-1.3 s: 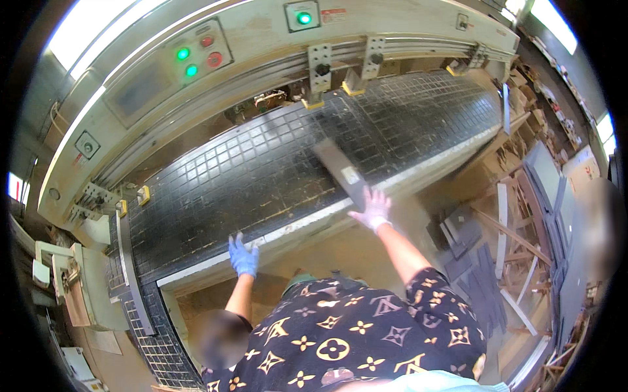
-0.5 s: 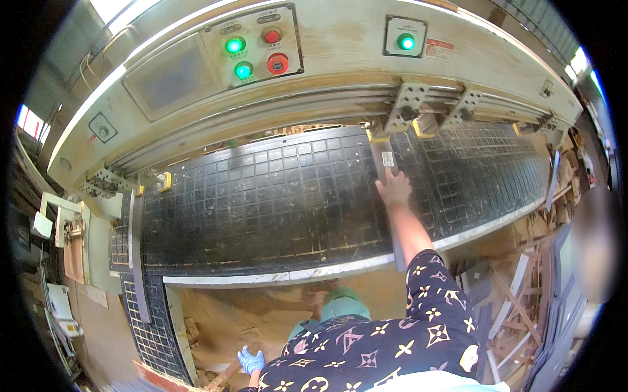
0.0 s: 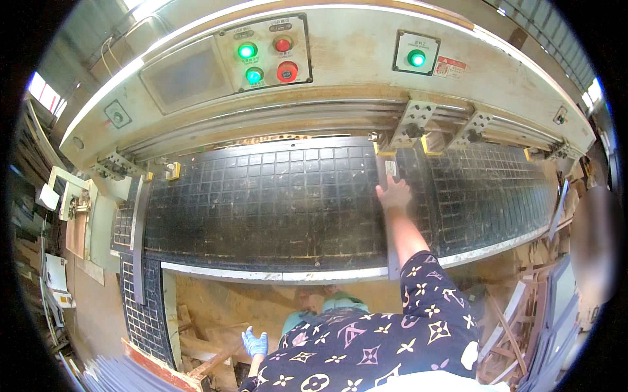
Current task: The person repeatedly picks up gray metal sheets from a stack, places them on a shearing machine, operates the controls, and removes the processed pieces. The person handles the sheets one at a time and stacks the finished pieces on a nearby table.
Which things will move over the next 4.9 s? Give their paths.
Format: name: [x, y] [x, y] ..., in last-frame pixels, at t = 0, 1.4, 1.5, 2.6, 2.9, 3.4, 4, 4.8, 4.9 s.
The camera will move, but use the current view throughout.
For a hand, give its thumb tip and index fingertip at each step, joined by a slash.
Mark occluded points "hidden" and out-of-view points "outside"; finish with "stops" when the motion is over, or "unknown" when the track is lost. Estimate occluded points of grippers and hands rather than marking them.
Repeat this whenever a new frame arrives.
narrow gray strip: [138, 245] [138, 245] [138, 245] [138, 245] [144, 246] [146, 248] [147, 249] [177, 316] [192, 349]
left hand: [266, 335]/[250, 328] [228, 388]/[223, 391] outside outside outside [290, 343]/[293, 349] [274, 351]/[278, 352] [216, 359]/[215, 359] [207, 371]/[205, 369]
right hand: [378, 189]/[391, 175] [283, 314]/[270, 307] [278, 317]/[267, 309] [180, 293]/[164, 283] [157, 271]/[140, 264] [153, 263]/[137, 265] [152, 266]/[138, 266] [185, 326]/[171, 334] [202, 354]/[189, 364]

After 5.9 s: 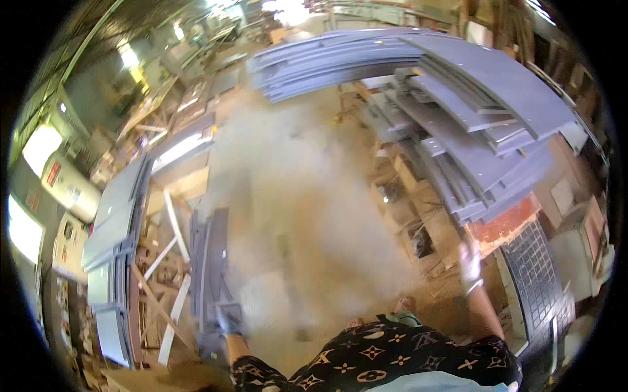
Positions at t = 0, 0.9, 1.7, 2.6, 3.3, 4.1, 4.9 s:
large gray panel: [493, 78] [506, 90] [490, 238] [422, 343] [470, 351] [463, 368] outside
left hand: [227, 306]/[235, 305] [359, 224]/[371, 222] [373, 150]/[395, 144] [425, 250]/[427, 261] [402, 308]/[396, 310] [407, 317]/[399, 302] [360, 249]/[357, 247]
right hand: [464, 251]/[472, 241] [551, 144]/[542, 139] outside [295, 377]/[306, 374] [391, 386]/outside outside unknown

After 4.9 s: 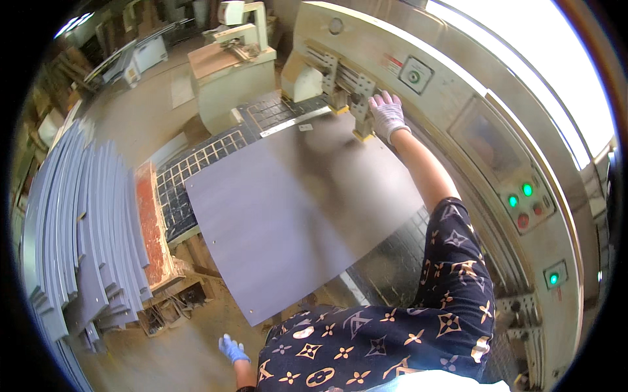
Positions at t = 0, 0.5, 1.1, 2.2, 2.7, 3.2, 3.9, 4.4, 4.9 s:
narrow gray strip: [453, 292] [453, 292] [453, 292] [453, 292] [457, 265] [419, 364] hidden hidden hidden
small gray panel: [39, 201] [39, 201] [39, 201] [39, 201] [39, 201] [39, 201] [39, 201] [39, 201] [58, 198]
left hand: [224, 335]/[224, 338] [240, 375]/[243, 374] [224, 350]/[226, 349] [237, 283]/[239, 287] [253, 319]/[251, 317] [314, 293]/[313, 290] [331, 294]/[330, 288] [256, 297]/[257, 295] [81, 257]/[64, 251]
right hand: [375, 115]/[373, 100] [361, 96]/[361, 92] [411, 90]/[412, 85] [427, 319]/[433, 320] [421, 283]/[440, 281] [363, 388]/[381, 387] [403, 388]/[398, 389] [391, 316]/[390, 311] [338, 304]/[336, 300]

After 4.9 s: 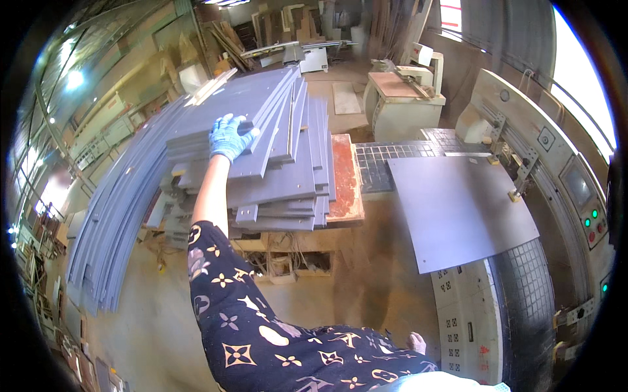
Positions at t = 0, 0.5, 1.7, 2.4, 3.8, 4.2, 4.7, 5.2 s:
small gray panel: [228, 104] [234, 110] [484, 323] [532, 361] [535, 346] stops
left hand: [256, 132]/[240, 118] [247, 136]/[238, 125] [421, 314]/[425, 311] [460, 328]/[461, 317] [377, 334]/[373, 328] [359, 324]/[356, 319] [350, 318]/[347, 312] [396, 339]/[392, 333]
right hand: [410, 335]/[410, 332] [407, 305]/[406, 301] [464, 362]/[464, 359] [492, 378]/[505, 379] unknown

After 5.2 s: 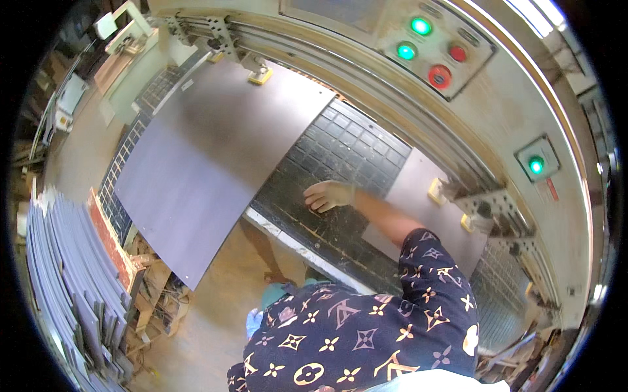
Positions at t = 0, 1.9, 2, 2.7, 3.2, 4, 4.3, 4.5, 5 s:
large gray panel: [211, 162] [166, 217] [163, 217] [201, 241] [214, 238] [183, 252] [192, 270] [192, 265] [126, 238]
left hand: [263, 316]/[257, 311] [180, 276]/[187, 275] [180, 277]/[188, 275] [195, 312]/[208, 298] [187, 279]/[202, 271] [178, 316]/[189, 314] [171, 317]/[181, 317] [163, 293]/[168, 294] [158, 285]/[157, 283]
right hand: [313, 185]/[308, 191] [236, 227]/[235, 229] [241, 224]/[240, 226] [333, 242]/[333, 242] [334, 277]/[327, 276] [293, 296]/[290, 288] [292, 333]/[289, 326] [282, 337]/[275, 333] [157, 310]/[156, 308]

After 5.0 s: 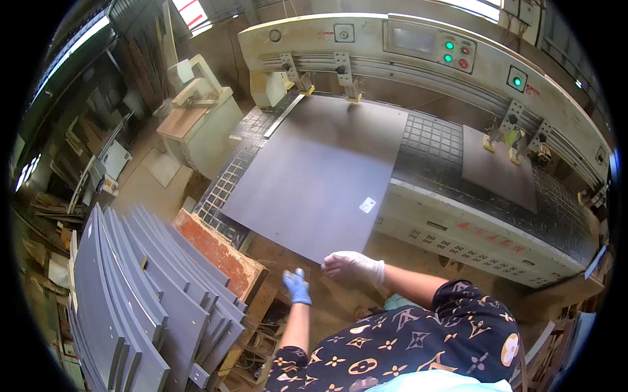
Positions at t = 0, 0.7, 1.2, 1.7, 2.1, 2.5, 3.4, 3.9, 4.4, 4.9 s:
large gray panel: [319, 174] [338, 160] [345, 156] stops
small gray panel: [498, 169] [498, 169] [498, 169] [498, 169] [498, 169] [498, 169] [517, 178] [518, 177] [507, 201] [508, 207]
left hand: [295, 270]/[293, 269] [336, 259]/[339, 263] [337, 253]/[340, 258] [309, 282]/[311, 288] [316, 292]/[316, 298] [308, 244]/[299, 242] [373, 289]/[367, 286] [366, 307]/[362, 305] [373, 273]/[369, 269] [416, 233]/[413, 228]
right hand: [336, 254]/[326, 261] [387, 173]/[402, 160] [392, 165]/[405, 151] [371, 49]/[368, 44] [368, 67]/[368, 55] [452, 216]/[457, 204] [477, 194]/[482, 187] [481, 188]/[481, 184] [502, 285]/[505, 284] [493, 248]/[483, 249]

